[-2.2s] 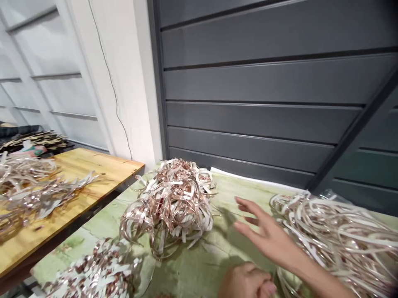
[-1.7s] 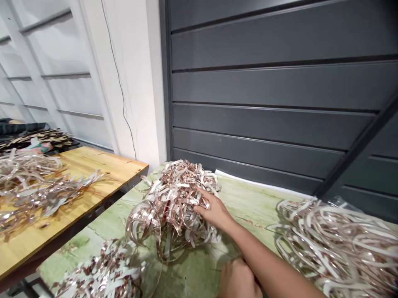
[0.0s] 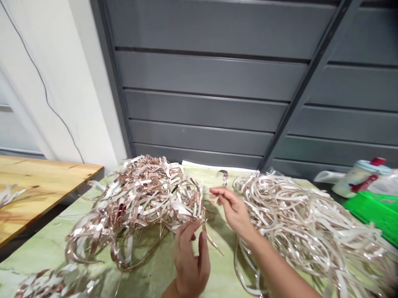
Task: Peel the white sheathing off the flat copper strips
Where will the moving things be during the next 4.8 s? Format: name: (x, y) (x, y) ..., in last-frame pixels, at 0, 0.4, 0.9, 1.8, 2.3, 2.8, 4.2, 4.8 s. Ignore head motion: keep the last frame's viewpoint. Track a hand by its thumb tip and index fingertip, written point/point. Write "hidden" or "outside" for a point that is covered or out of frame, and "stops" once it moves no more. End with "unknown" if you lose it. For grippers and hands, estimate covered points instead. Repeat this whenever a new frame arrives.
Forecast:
white-sheathed flat copper strip: (224, 176) (221, 228) (224, 256) (231, 269) (223, 285) (199, 220) (220, 277) (235, 249)
left hand: (199, 235)/(199, 223) (206, 234)/(204, 215) (229, 241)/(231, 259) (218, 232)/(218, 236) (218, 234)/(219, 228) (198, 220)/(195, 224) (226, 243)/(227, 256) (225, 243)/(220, 237)
right hand: (221, 196)/(210, 191) (230, 265)/(217, 281) (236, 229)/(230, 220) (221, 239)/(229, 258) (228, 248)/(223, 247) (237, 243)/(238, 218) (229, 238)/(228, 243) (232, 234)/(241, 249)

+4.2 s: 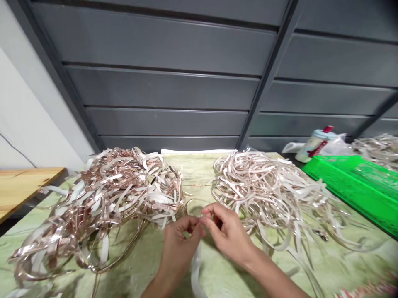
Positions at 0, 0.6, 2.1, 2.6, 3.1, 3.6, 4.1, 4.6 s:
white-sheathed flat copper strip: (197, 252) (210, 224) (200, 214) (195, 215) (199, 220) (202, 219) (197, 216) (190, 219)
left hand: (203, 220)/(205, 232) (201, 221)/(197, 217) (190, 215)/(192, 216) (190, 216)/(195, 217) (194, 216)/(198, 220) (192, 213)/(194, 215) (184, 216)/(188, 212) (186, 218)/(190, 216)
right hand: (205, 216)/(204, 221) (207, 212)/(216, 223) (206, 203)/(212, 214) (196, 214)/(202, 225) (202, 204)/(206, 218) (214, 201)/(212, 210) (221, 207)/(216, 197) (198, 216)/(199, 226)

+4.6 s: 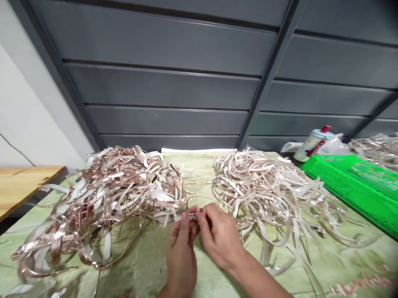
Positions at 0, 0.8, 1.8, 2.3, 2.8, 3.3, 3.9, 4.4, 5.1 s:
white-sheathed flat copper strip: (193, 216) (199, 217) (176, 214) (182, 218) (182, 219) (185, 214) (180, 214) (188, 212) (191, 215)
left hand: (189, 214)/(192, 213) (189, 214)/(194, 206) (181, 208)/(185, 201) (185, 212)/(188, 205) (189, 213)/(191, 206) (181, 207)/(184, 208) (182, 210)/(187, 206) (184, 209)/(189, 208) (184, 211)/(188, 213)
right hand: (200, 213)/(201, 222) (210, 199)/(216, 212) (214, 210)/(212, 218) (194, 205)/(196, 219) (198, 205)/(200, 221) (207, 211)/(200, 210) (189, 213)/(193, 223) (197, 204)/(200, 213) (208, 206)/(206, 202)

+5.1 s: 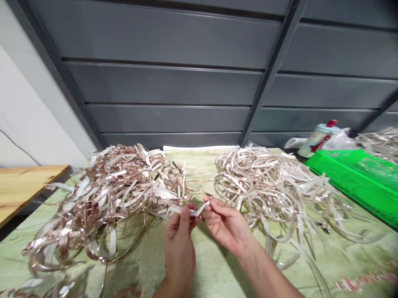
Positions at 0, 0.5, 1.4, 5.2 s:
white-sheathed flat copper strip: (194, 213) (192, 211) (198, 212) (315, 184)
left hand: (188, 208)/(191, 211) (182, 206)/(185, 204) (194, 212)/(197, 208) (229, 247)/(234, 238)
right hand: (211, 203)/(209, 199) (215, 214)/(211, 204) (200, 207)/(199, 216) (320, 178)/(319, 174)

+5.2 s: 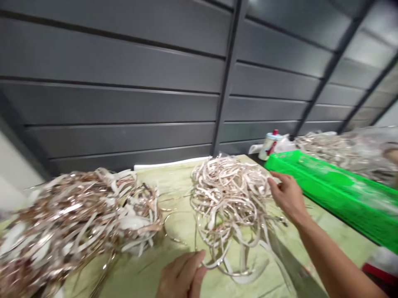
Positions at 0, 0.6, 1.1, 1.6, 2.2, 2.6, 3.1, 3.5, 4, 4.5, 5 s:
white-sheathed flat copper strip: (165, 223) (162, 223) (162, 227) (159, 254) (167, 254) (170, 256) (155, 252) (188, 277) (167, 287) (162, 297) (164, 296)
left hand: (196, 268)/(202, 255) (190, 291)/(200, 265) (150, 241)/(151, 225) (168, 231)/(171, 235) (175, 235)/(179, 240) (173, 233)/(177, 242) (155, 234)/(159, 238) (143, 235)/(154, 231) (168, 236)/(171, 231) (165, 236)/(167, 243) (166, 236)/(168, 247)
right hand: (266, 179)/(266, 175) (184, 216)/(180, 214) (198, 207)/(194, 211) (177, 221)/(175, 211) (174, 220)/(180, 231) (172, 225)/(174, 233) outside/(168, 264) (186, 235)/(178, 242) (168, 252)/(170, 272) (168, 266)/(165, 278) (170, 264)/(168, 278)

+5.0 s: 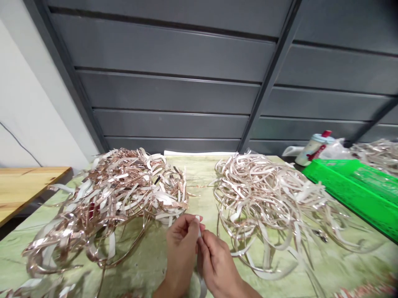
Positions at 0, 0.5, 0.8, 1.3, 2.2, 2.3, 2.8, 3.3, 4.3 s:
white-sheathed flat copper strip: (200, 263) (201, 263) (201, 264) (202, 264) (202, 264) (201, 264) (202, 261) (198, 265) (204, 252)
left hand: (200, 217)/(200, 226) (200, 216)/(202, 218) (202, 218)/(201, 229) (203, 218)/(206, 225) (204, 218)/(206, 227) (203, 219)/(203, 230) (202, 218)/(204, 222) (203, 221)/(201, 232) (210, 223)/(209, 224)
right hand: (201, 241)/(199, 252) (202, 239)/(200, 251) (202, 244)/(197, 252) (203, 239)/(199, 248) (202, 242)/(198, 248) (202, 245)/(197, 252) (202, 243)/(198, 252) (201, 254)/(193, 253) (215, 217)/(213, 225)

